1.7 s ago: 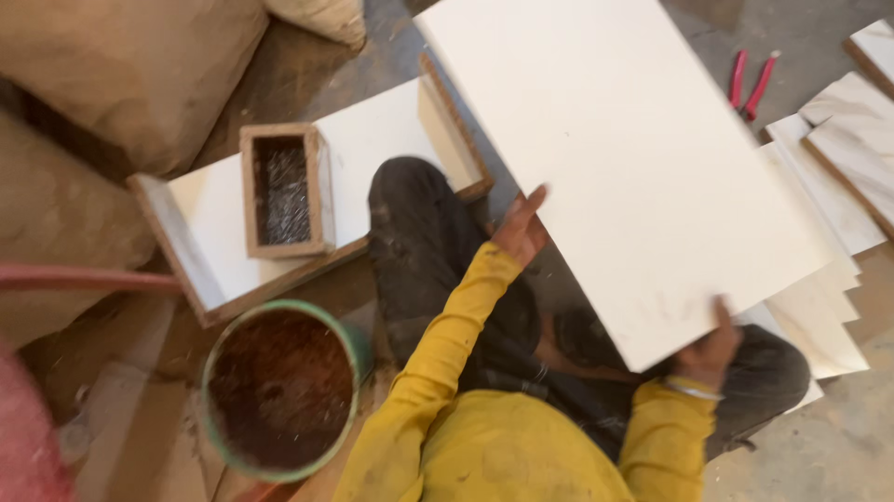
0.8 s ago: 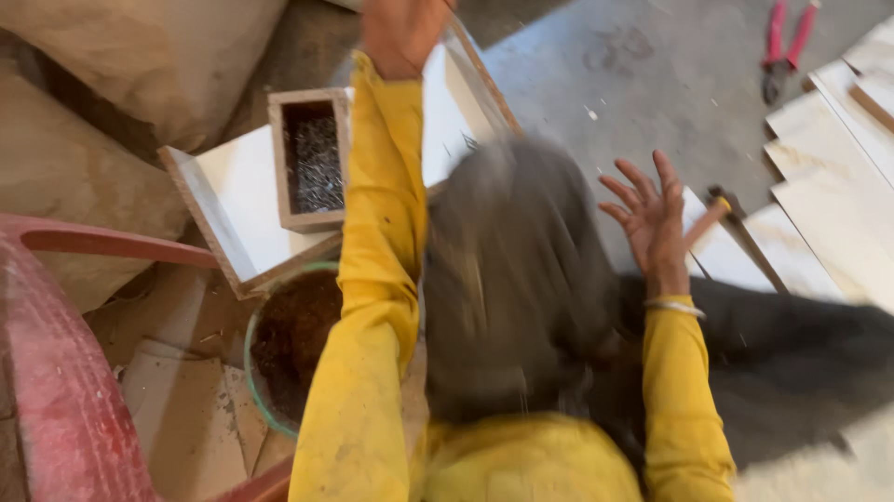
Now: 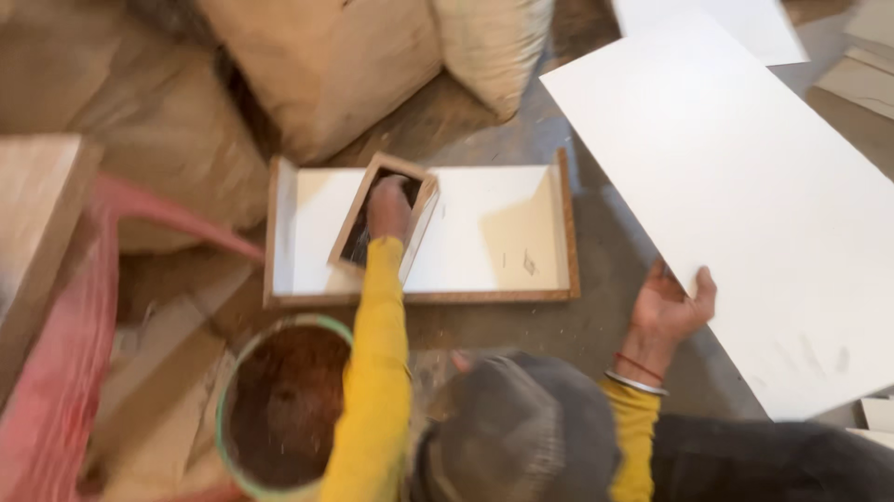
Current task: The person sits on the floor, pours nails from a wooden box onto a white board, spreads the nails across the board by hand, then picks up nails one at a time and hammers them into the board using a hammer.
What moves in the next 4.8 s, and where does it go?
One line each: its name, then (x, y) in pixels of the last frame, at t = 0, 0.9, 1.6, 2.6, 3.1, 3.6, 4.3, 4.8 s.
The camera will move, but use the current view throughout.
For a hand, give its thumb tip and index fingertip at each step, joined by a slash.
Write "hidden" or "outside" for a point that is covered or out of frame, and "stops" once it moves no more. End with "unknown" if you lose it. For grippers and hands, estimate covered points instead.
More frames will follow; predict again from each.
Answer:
large white board: (740, 209) (634, 264) (621, 256) stops
bunch of small nails: hidden hidden hidden hidden hidden hidden (410, 210) (381, 185)
left hand: (398, 181)/(403, 172) (412, 195)/(424, 182) (414, 201)/(410, 193) (394, 254)/(419, 216) (396, 259)/(419, 219) (401, 260)/(420, 218) (409, 228)/(407, 201) (396, 194)/(384, 182)
right hand: (708, 270)/(712, 244) (656, 324)/(653, 309) (655, 327)/(653, 313) (659, 333)/(662, 320) (661, 335)/(666, 319) (657, 335)/(660, 320) stops

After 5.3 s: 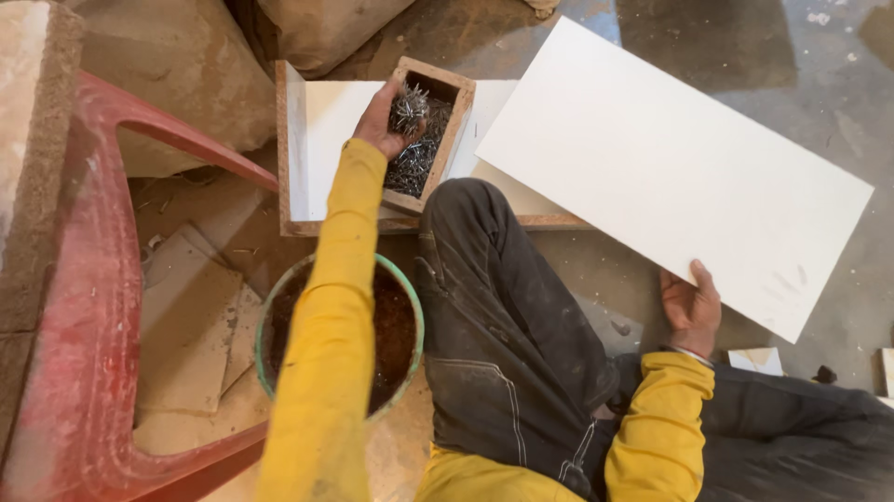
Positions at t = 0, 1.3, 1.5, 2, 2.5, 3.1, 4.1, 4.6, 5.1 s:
large white board: (673, 179) (661, 170) (657, 169) (651, 169) stops
bunch of small nails: (409, 110) (642, 171) (642, 171) (636, 182) (625, 180) (618, 179) (619, 173) (624, 168) (612, 162)
left hand: (404, 77)/(408, 90) (632, 138)/(653, 144) (632, 139)/(654, 138) (630, 151)/(649, 135) (614, 159)/(641, 137) (607, 159)/(634, 138) (599, 148)/(622, 122) (580, 137)/(621, 113) (579, 136)/(612, 106)
right hand: (696, 260)/(697, 243) (685, 258)/(685, 240) (684, 259)/(682, 241) (681, 260)/(680, 243) (678, 261)/(674, 244) (677, 261)/(673, 245) stops

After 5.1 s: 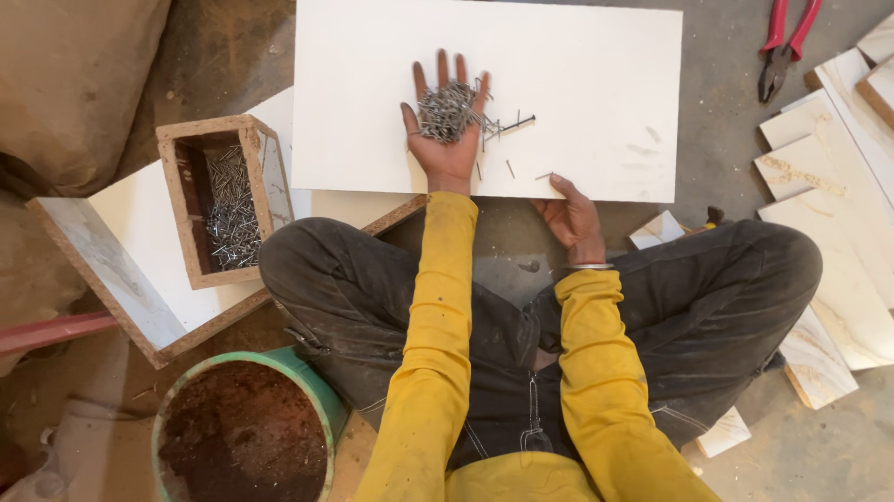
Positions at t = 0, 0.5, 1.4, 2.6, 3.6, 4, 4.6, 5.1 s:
large white board: (486, 98) (495, 97) (505, 94) (502, 93) (494, 91) (496, 91) (501, 93) (486, 95)
bunch of small nails: (447, 112) (290, 63) (119, 176) (108, 141) (105, 135) (103, 133) (483, 100) (469, 102)
left hand: (402, 102)/(414, 57) (253, 58)/(246, 15) (53, 164)/(47, 130) (53, 106)/(35, 90) unknown
right hand: (554, 175)/(546, 162) (552, 172)/(545, 162) (558, 166)/(552, 152) (565, 157)/(559, 144) (565, 160)/(559, 145) (566, 161)/(562, 145) (563, 162)/(557, 147) (555, 165)/(545, 157)

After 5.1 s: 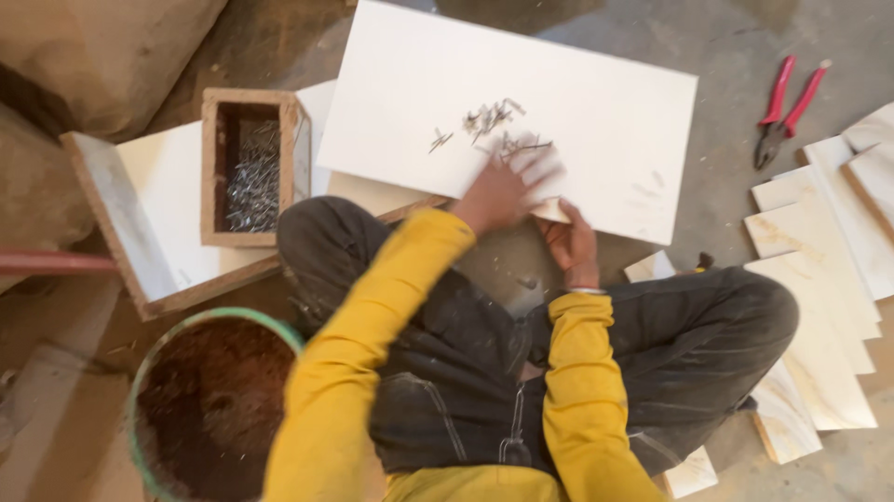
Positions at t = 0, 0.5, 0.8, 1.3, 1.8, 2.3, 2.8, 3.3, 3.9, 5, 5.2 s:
long dark nail: (536, 145) (536, 145) (536, 145) (532, 133) (511, 120) (531, 148) (552, 147) (581, 87) hidden hidden hidden
left hand: (538, 202)/(558, 166) (558, 190)/(563, 147) (510, 117)/(508, 79) (528, 139)/(521, 140) (499, 129)/(497, 118) (516, 159)/(518, 154) (544, 161)/(553, 155) (564, 144)/(570, 139) (348, 141)/(364, 117) (464, 121)/(459, 121) (461, 120)/(454, 115)

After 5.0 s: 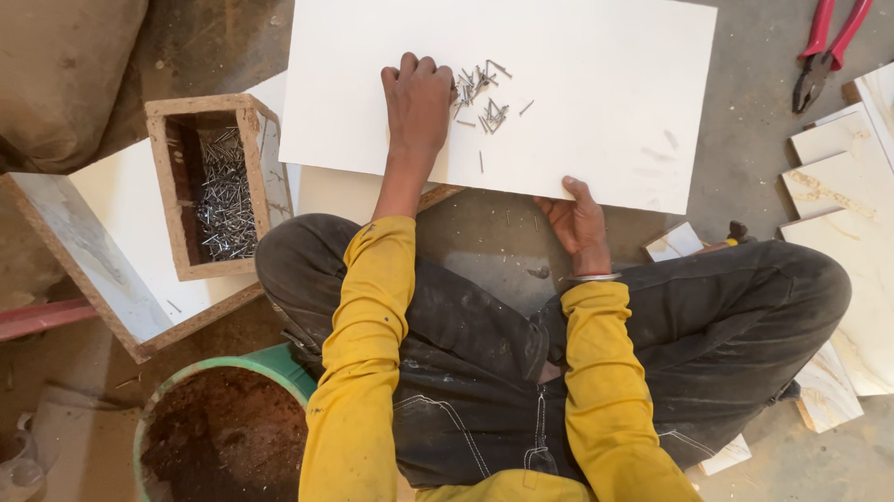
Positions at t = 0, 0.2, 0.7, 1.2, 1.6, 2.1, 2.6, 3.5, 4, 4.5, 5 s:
left hand: (451, 91)/(446, 92) (447, 91)/(439, 86) (420, 48)/(412, 50) (445, 51)/(449, 55) (475, 76)/(488, 72) (469, 79)/(468, 85) (401, 41)/(403, 37) (533, 99)/(470, 45) (535, 63)/(514, 23) (483, 141)/(484, 143) (503, 158)/(501, 154)
right hand: (568, 177)/(556, 165) (568, 177)/(556, 164) (567, 173)/(558, 162) (570, 167)/(565, 158) (562, 173)/(549, 162) (560, 178)/(548, 166) (565, 173)/(557, 159) (569, 168)/(560, 155) (565, 172)/(553, 157) (570, 167)/(557, 154) (564, 161)/(551, 147)

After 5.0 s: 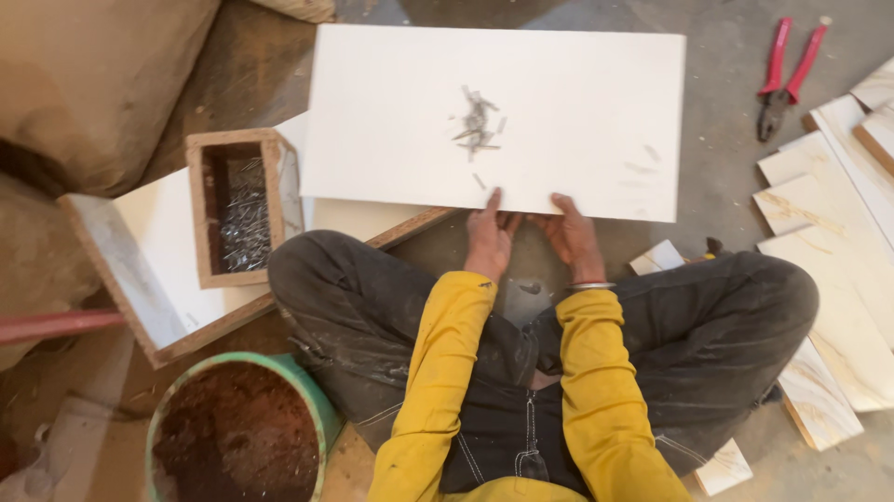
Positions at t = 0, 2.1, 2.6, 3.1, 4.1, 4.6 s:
large white board: (493, 120) (404, 137) (429, 135) (503, 131) (452, 122) (459, 120)
narrow marble-patterned panel: (819, 399) hidden hidden hidden (775, 436) outside
left hand: (498, 187)/(497, 185) (573, 174)/(575, 175) (594, 183)/(596, 184) (599, 181)/(601, 188) (531, 194)/(530, 197) (542, 196)/(547, 195)

